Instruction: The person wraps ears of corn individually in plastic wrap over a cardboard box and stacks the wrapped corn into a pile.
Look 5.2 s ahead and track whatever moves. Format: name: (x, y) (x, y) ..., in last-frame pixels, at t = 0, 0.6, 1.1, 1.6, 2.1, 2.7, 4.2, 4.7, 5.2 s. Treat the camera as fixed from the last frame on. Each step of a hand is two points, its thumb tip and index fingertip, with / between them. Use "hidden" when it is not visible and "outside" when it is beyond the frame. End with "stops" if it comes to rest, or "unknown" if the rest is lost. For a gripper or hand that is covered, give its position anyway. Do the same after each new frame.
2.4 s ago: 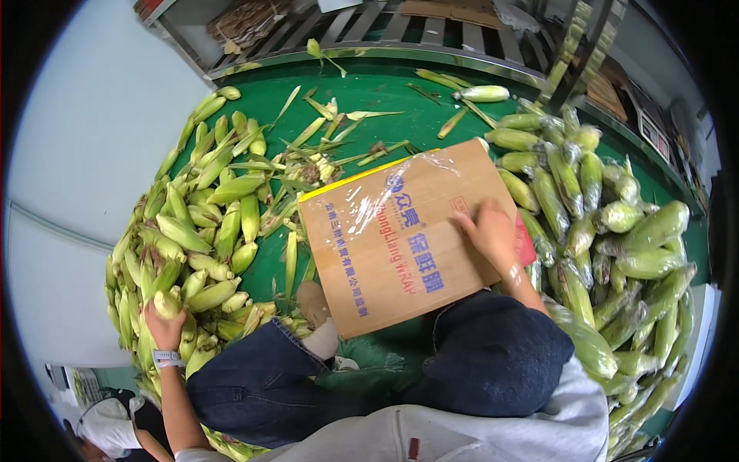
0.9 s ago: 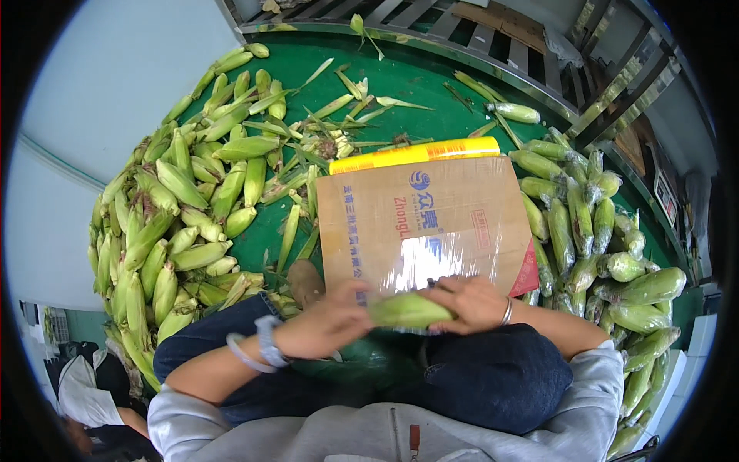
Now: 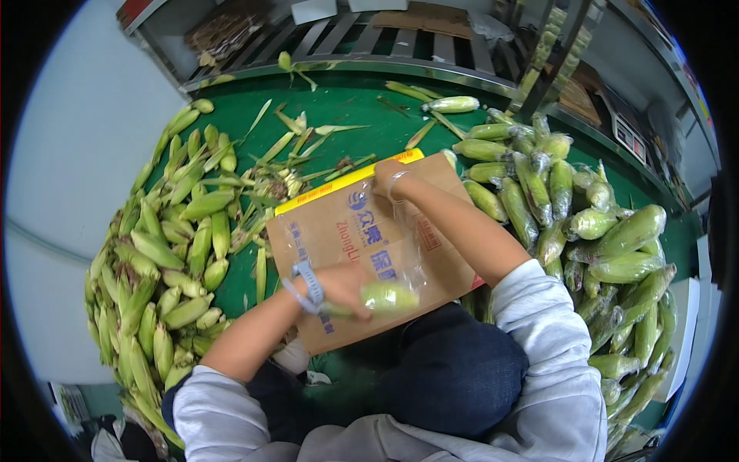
pale green ear of corn: (379, 299) (284, 299) (405, 287) (549, 308) (549, 308) hidden hidden hidden hidden
green ear of corn: hidden hidden hidden (131, 291) (287, 199) (361, 216) (311, 339) (273, 314) (323, 317)
left hand: (362, 321)/(374, 297) (287, 303)/(273, 271) (322, 276)/(339, 284) (153, 305)/(138, 307) (280, 230)/(260, 194) (327, 257)/(306, 241) (305, 363)/(334, 346) (279, 337)/(269, 299) (290, 302)/(314, 315)
right hand: (376, 187)/(381, 181) (335, 349)/(319, 327) (442, 237)/(447, 216) (486, 272)/(497, 252) (409, 225)/(417, 233) (351, 239)/(338, 199) (379, 196)/(381, 190) (328, 335)/(304, 301) (344, 265)/(322, 261)

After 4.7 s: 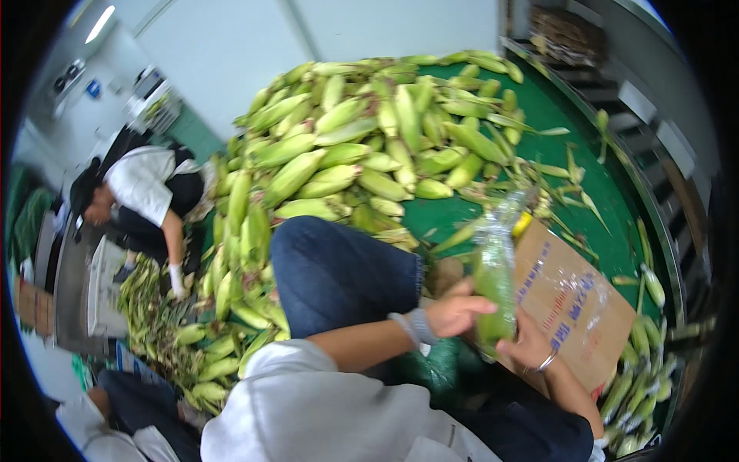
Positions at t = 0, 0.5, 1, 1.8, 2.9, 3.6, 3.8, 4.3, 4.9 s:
green ear of corn: (494, 283) (531, 330) hidden hidden hidden hidden hidden hidden hidden
light green ear of corn: hidden hidden (303, 165) (597, 290) (563, 310) (470, 314) (522, 284) (605, 396) hidden
yellow roll of plastic wrap: (543, 231) (543, 231) (543, 231) (543, 231) (560, 253) stops
left hand: (496, 307)/(508, 273) (522, 295)/(510, 317) (296, 181)/(289, 156) (587, 302)/(606, 279) (552, 333)/(584, 300) (471, 318)/(488, 320) (529, 292)/(526, 272) (443, 207)/(437, 203) (501, 231)/(514, 192)
right hand: (503, 338)/(510, 299) (582, 320)/(585, 305) unknown

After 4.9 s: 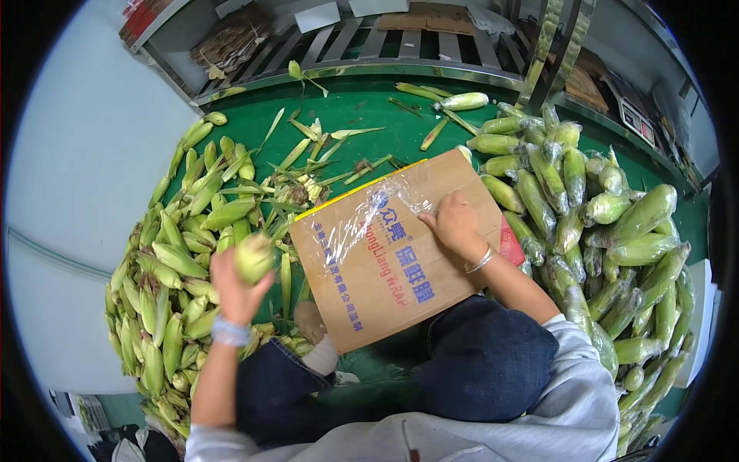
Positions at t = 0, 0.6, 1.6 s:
green ear of corn: (254, 259) (378, 193) (374, 250)
left hand: (267, 274)/(238, 247) (364, 228)/(346, 220) (411, 274)/(392, 229)
right hand: (432, 210)/(451, 206) (376, 206)/(367, 171) (359, 187)/(357, 180)

